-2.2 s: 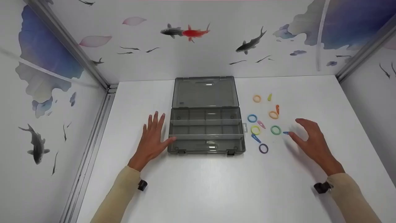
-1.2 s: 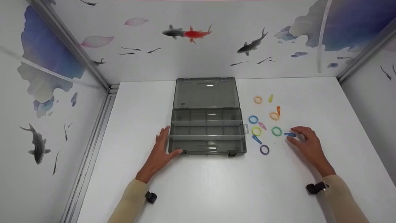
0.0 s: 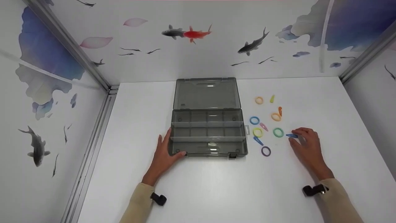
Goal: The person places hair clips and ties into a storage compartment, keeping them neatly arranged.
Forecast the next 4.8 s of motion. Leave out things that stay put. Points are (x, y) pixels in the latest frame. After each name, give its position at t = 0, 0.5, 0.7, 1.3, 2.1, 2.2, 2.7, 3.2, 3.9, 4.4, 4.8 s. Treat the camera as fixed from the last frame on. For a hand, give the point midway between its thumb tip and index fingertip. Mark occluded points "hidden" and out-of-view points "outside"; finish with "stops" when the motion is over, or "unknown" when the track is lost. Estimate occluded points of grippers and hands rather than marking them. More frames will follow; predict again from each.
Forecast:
blue hair clip: (292, 136) (291, 135) (292, 135) (281, 129) (260, 119) (258, 119) (243, 117) (220, 122) (208, 124) (197, 127) (190, 128)
right hand: (292, 136) (293, 137) (293, 138) (284, 130) (263, 121) (260, 121) (246, 119) (224, 123) (209, 126) (200, 128) (192, 129)

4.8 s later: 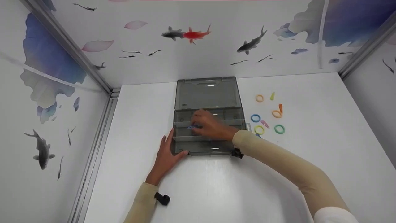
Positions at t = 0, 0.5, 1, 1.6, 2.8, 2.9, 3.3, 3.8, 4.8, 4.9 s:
blue hair clip: (192, 127) (185, 130) (187, 132) (188, 135) stops
right hand: (195, 128) (188, 130) (188, 130) (198, 129) (231, 117) (235, 116) (248, 117) (263, 122) stops

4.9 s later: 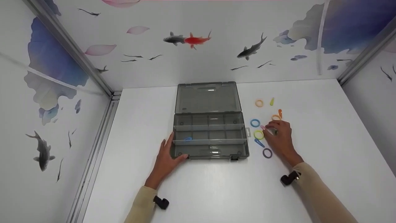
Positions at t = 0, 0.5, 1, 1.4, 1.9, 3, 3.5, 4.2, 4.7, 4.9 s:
pink hair clip: (265, 129) (265, 128) (264, 127) (259, 123) (244, 125) (218, 134) (210, 132) (199, 130) (191, 130) (189, 131)
right hand: (265, 129) (265, 129) (266, 128) (263, 125) (248, 127) (222, 135) (214, 133) (202, 131) (195, 131) (193, 132)

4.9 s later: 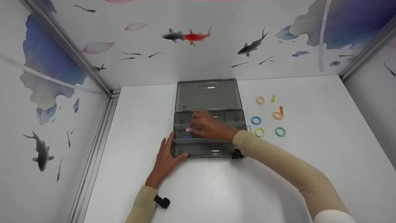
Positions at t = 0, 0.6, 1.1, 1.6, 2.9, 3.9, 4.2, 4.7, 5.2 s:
right hand: (194, 130) (192, 130) (202, 127) (221, 128) (259, 131) (262, 134) (262, 134) (262, 133) (265, 130)

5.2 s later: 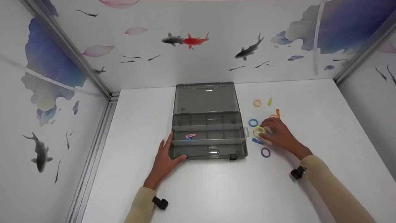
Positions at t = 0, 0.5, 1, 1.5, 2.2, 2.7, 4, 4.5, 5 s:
yellow hair tie: (259, 130) (252, 121) (233, 119) (221, 119) (207, 119) (197, 118) (184, 119) (182, 119) (183, 123)
right hand: (261, 132) (254, 124) (236, 122) (224, 121) (211, 121) (200, 121) (187, 121) stops

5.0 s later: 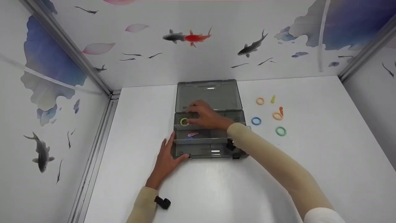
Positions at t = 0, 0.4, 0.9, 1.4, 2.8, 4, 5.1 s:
blue hair tie: (256, 121) (256, 121) (256, 121) hidden (256, 121) (257, 119) (243, 117)
right hand: (190, 119) (200, 118) (221, 118) (239, 111) (258, 122) (260, 121) (246, 120)

